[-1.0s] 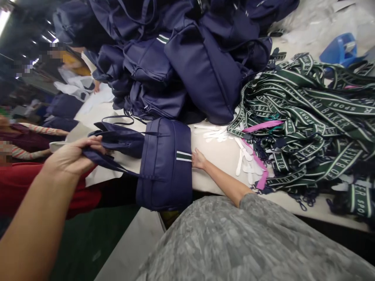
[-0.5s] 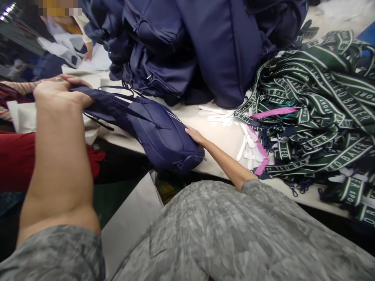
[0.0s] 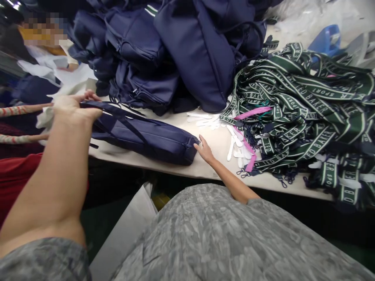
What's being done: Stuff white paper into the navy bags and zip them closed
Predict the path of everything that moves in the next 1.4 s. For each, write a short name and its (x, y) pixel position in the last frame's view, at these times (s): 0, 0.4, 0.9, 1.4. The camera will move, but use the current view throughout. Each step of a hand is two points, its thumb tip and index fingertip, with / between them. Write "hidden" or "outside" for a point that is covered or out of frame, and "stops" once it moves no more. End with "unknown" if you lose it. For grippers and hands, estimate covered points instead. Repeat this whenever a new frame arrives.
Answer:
left hand: (83, 97)/(82, 89) (118, 97)/(120, 101) (141, 127)/(140, 123) (162, 156)/(168, 149)
right hand: (195, 144)/(199, 135) (186, 161)/(195, 139) (196, 137)/(194, 132) (180, 132)/(179, 132)

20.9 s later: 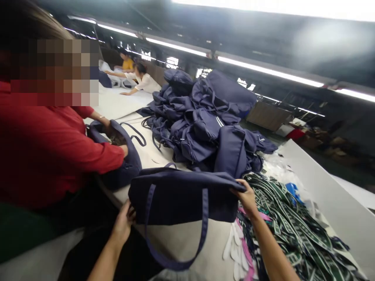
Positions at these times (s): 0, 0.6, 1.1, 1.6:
navy bag with striped trim: (185, 197) (180, 209) (181, 211) (206, 213)
left hand: (132, 199)/(137, 199) (157, 208)/(152, 207) (170, 227)/(170, 228) (196, 242)/(195, 253)
right hand: (230, 193)/(232, 188) (217, 211)/(213, 206) (205, 226)/(198, 214) (234, 187)/(230, 181)

